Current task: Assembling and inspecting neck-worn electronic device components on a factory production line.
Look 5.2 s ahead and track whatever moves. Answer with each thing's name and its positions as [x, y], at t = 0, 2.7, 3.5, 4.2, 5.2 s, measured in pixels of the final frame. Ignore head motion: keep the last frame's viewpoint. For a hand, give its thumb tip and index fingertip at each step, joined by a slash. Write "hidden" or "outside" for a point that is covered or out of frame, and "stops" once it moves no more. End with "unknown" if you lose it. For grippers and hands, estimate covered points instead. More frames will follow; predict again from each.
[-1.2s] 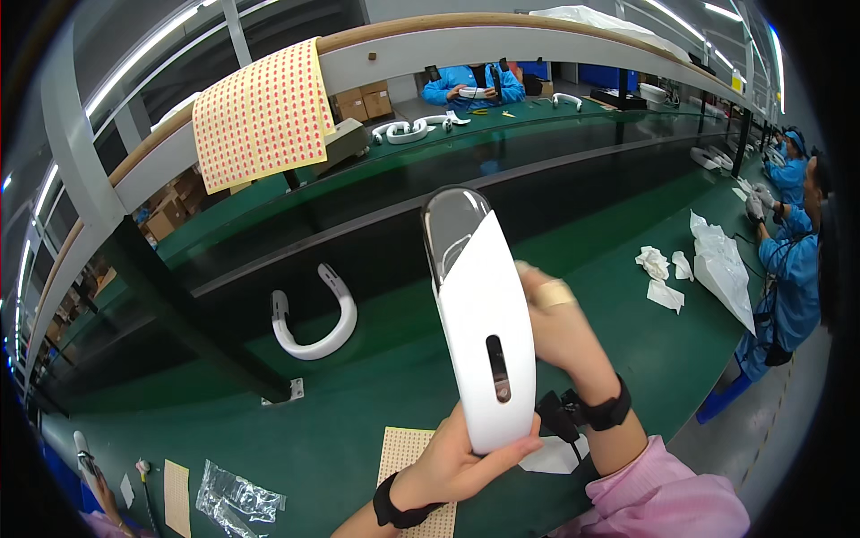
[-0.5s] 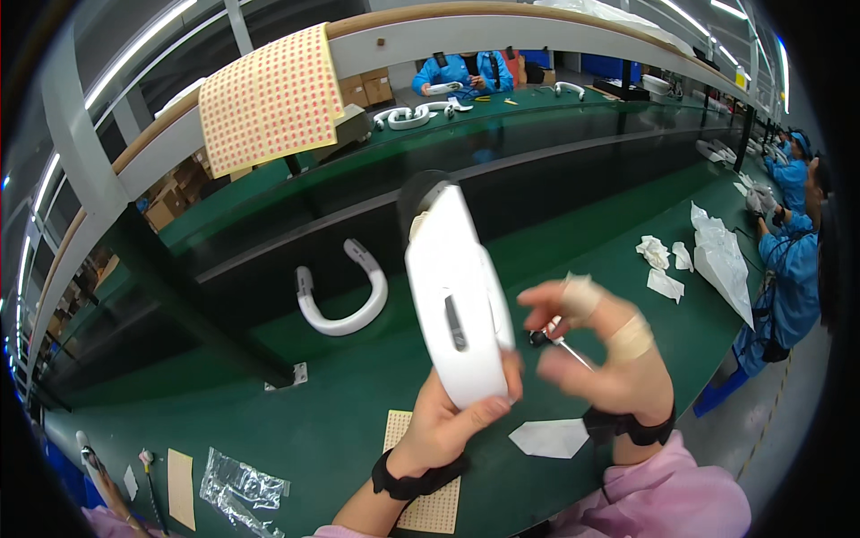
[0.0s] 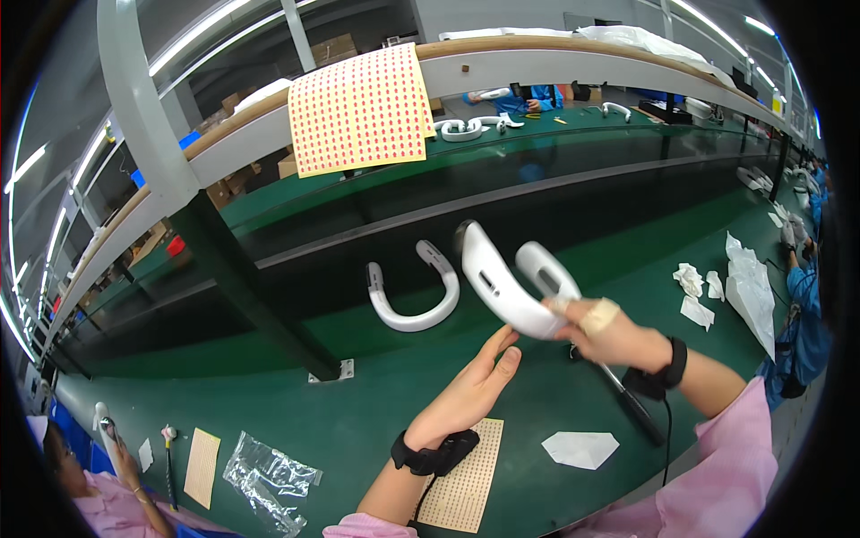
white U-shaped neck fan: [517, 299] [627, 219] stops
white U-shaped neck fan: hidden hidden [591, 423] [560, 471] [793, 399]
right hand: [567, 330]/[551, 302] [669, 378]/[660, 372] [589, 476]/[594, 406] [620, 489]/[616, 484] outside

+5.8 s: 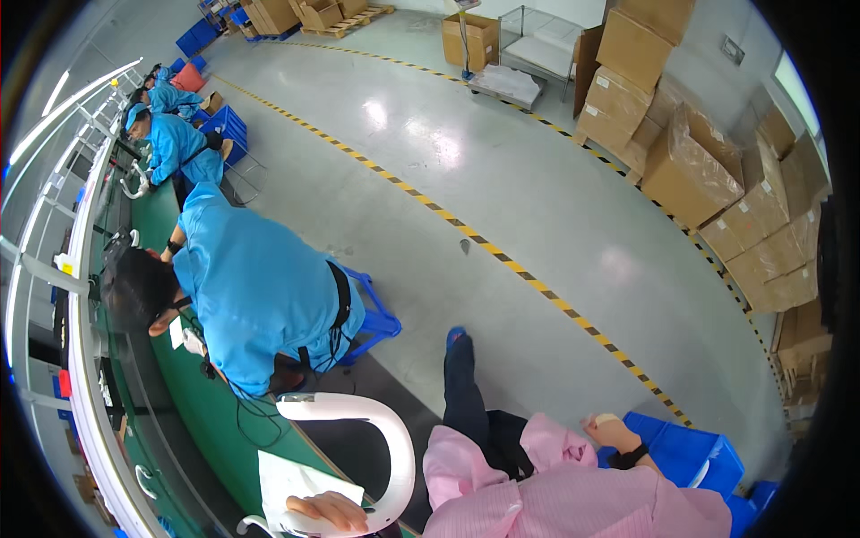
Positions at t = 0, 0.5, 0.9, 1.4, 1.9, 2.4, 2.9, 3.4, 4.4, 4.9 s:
white U-shaped neck fan: [392, 441] [399, 325] [439, 367] [487, 350] [477, 340] [589, 495] [610, 504] [617, 501] [599, 528] [610, 528]
small chrome cover piece: [465, 246] [465, 246] [465, 246] [419, 226] [423, 224] [565, 467] outside [411, 535] hidden hidden
left hand: outside/[294, 510] [412, 343]/[407, 345] [444, 370]/[442, 376] [501, 354]/[499, 357] [560, 245]/[486, 312] [619, 387]/[575, 493] [624, 446]/[625, 502] [617, 487]/[642, 494] [618, 518]/[624, 522] [631, 519]/[639, 520]
right hand: [584, 428]/[582, 424] [521, 280]/[531, 285] [472, 259]/[477, 245] [419, 219]/[418, 220] [422, 213]/[411, 185] [559, 454]/[549, 459] outside [400, 531]/[401, 529] outside [410, 525]/outside

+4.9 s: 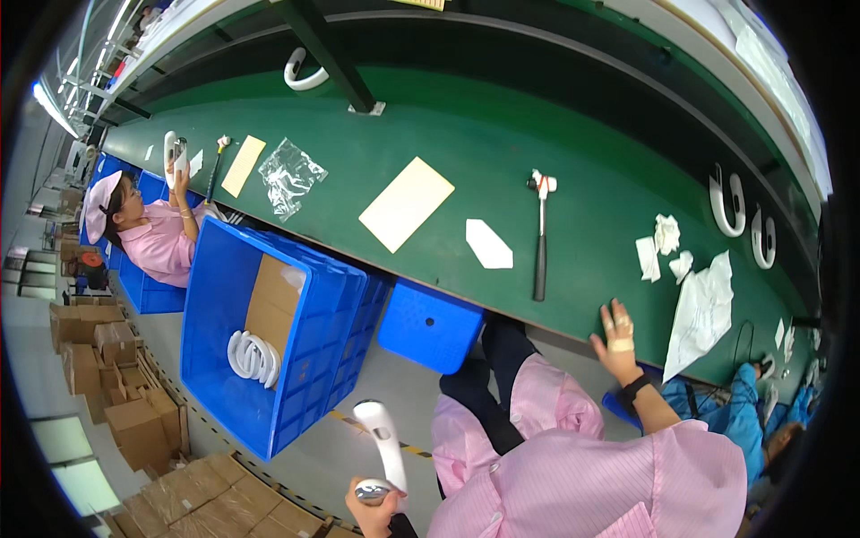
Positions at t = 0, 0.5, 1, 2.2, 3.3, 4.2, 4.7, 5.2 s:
white U-shaped neck fan: [388, 455] [408, 460] [427, 410] [405, 222] [457, 263] [445, 213] [462, 217] [473, 221]
small hammer with wrapped head: [542, 234] [542, 234] [542, 234] [542, 234] [542, 234] [542, 234] [542, 234] [566, 275]
left hand: [388, 494]/[365, 481] [412, 499]/[364, 489] [428, 461]/[394, 437] [252, 266]/[302, 222] [401, 135]/[429, 160] [404, 191]/[414, 198] [429, 210]/[424, 175] [452, 220]/[444, 189]
right hand: [595, 338]/[606, 308] [596, 344]/[580, 320] [591, 343]/[577, 321] [477, 296]/[475, 291] [506, 228]/[512, 201] [484, 222]/[502, 191] [510, 228]/[527, 207] [560, 307]/[570, 294]

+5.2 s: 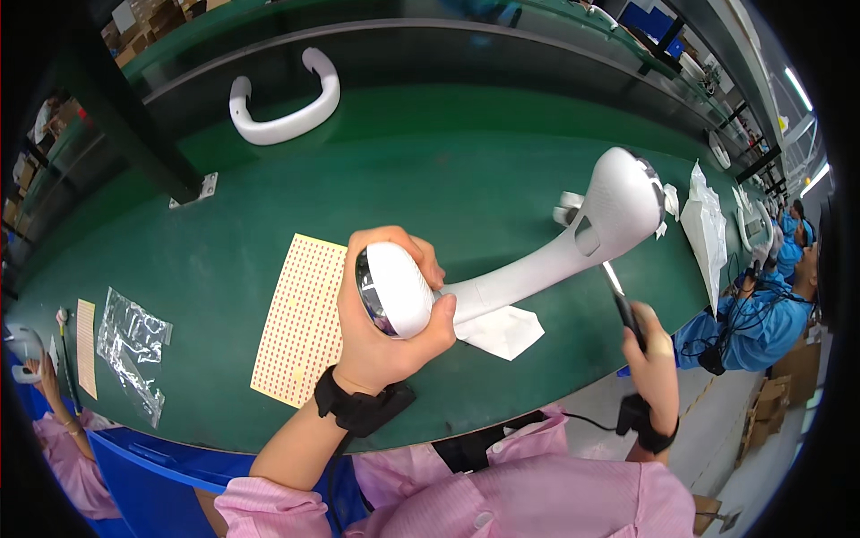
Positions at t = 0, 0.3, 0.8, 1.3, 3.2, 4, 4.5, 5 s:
white U-shaped neck fan: [504, 285] [516, 278] [517, 292] [525, 273] [286, 445] [253, 487] [267, 471] [312, 234]
small hammer with wrapped head: [614, 285] [619, 359] [568, 322] [550, 345] [577, 244] stops
left hand: [452, 301]/[412, 245] [484, 312]/[445, 247] [481, 315]/[455, 257] [471, 294]/[442, 235] [324, 275]/[364, 239] [283, 278]/[322, 242] [313, 278]/[360, 240] [257, 227]/[278, 200]
right hand: [629, 329]/[633, 305] [628, 424]/[623, 394] [585, 389]/[584, 340] [576, 406]/[578, 359] unknown

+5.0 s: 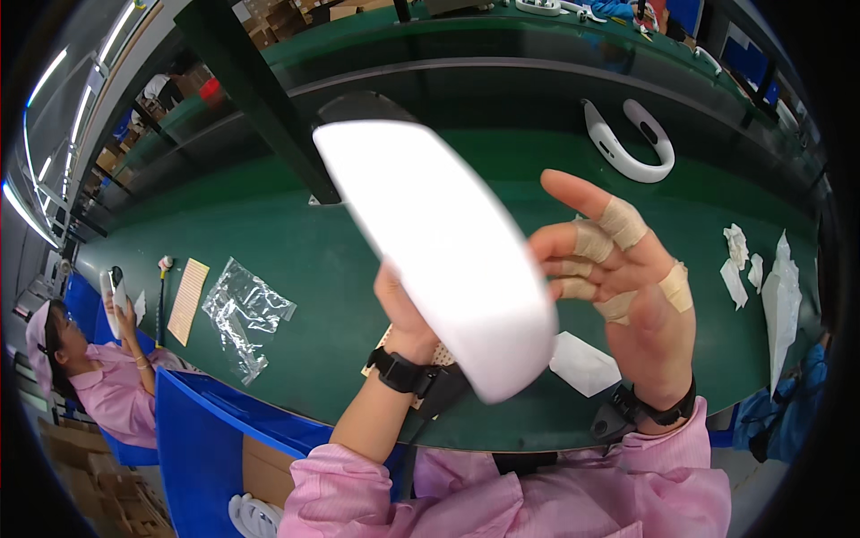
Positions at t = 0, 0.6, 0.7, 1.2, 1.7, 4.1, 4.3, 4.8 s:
white U-shaped neck fan: [443, 262] [518, 294] [520, 296] [535, 313] [569, 272] [633, 221] [628, 220] [617, 226]
left hand: [398, 248]/[417, 228] [444, 340]/[363, 288] [464, 353]/[393, 306] [481, 389]/[444, 283] [572, 390]/[554, 270] outside outside unknown
right hand: [629, 293]/[554, 181] [517, 315]/[541, 257] [513, 318]/[541, 259] [582, 265]/[599, 229] [555, 290]/[533, 292] [624, 245]/[606, 225] [621, 244]/[602, 224] [609, 254]/[589, 228]

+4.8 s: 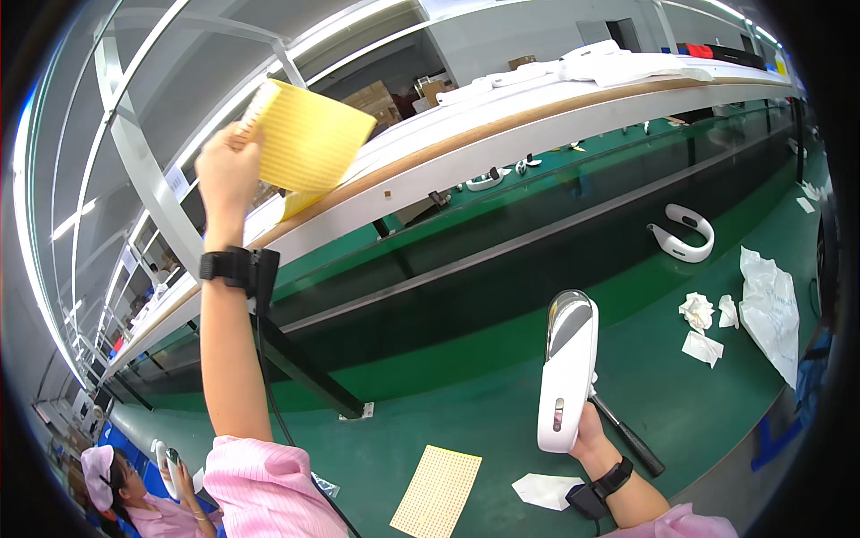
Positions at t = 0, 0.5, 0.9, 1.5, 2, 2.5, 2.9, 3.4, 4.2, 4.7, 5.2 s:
white U-shaped neck fan: [567, 377] [551, 378] [545, 378] [536, 374] [545, 364] [571, 356] [571, 364] [553, 369] [551, 365] [560, 373] [563, 381]
yellow sheets of red stickers: [306, 139] [280, 150] [331, 170] [307, 208] [161, 262] [123, 277] [202, 274] [195, 285] [195, 285] [195, 285] hidden
clear plastic bag: [327, 487] [327, 487] [327, 487] [327, 487] [327, 487] [327, 487] [327, 487] [327, 487] [308, 486] [121, 293] hidden
left hand: [255, 133]/[248, 126] [244, 161]/[241, 150] [326, 189]/[322, 188] [292, 226]/[308, 198] [144, 268]/[143, 254] [122, 296]/[117, 287] [206, 284]/[200, 267] [186, 306]/[160, 278] [306, 490]/[288, 495] [142, 301]/[134, 299] [227, 247]/[219, 250]
right hand: [563, 401]/[547, 387] [559, 398]/[557, 391] [559, 398]/[556, 390] [555, 396]/[553, 386] [550, 397]/[548, 387] [574, 389]/[566, 377] [573, 397]/[564, 386] [562, 390]/[560, 389] [561, 389]/[561, 385] [568, 395]/[564, 390] [569, 404]/[560, 400]

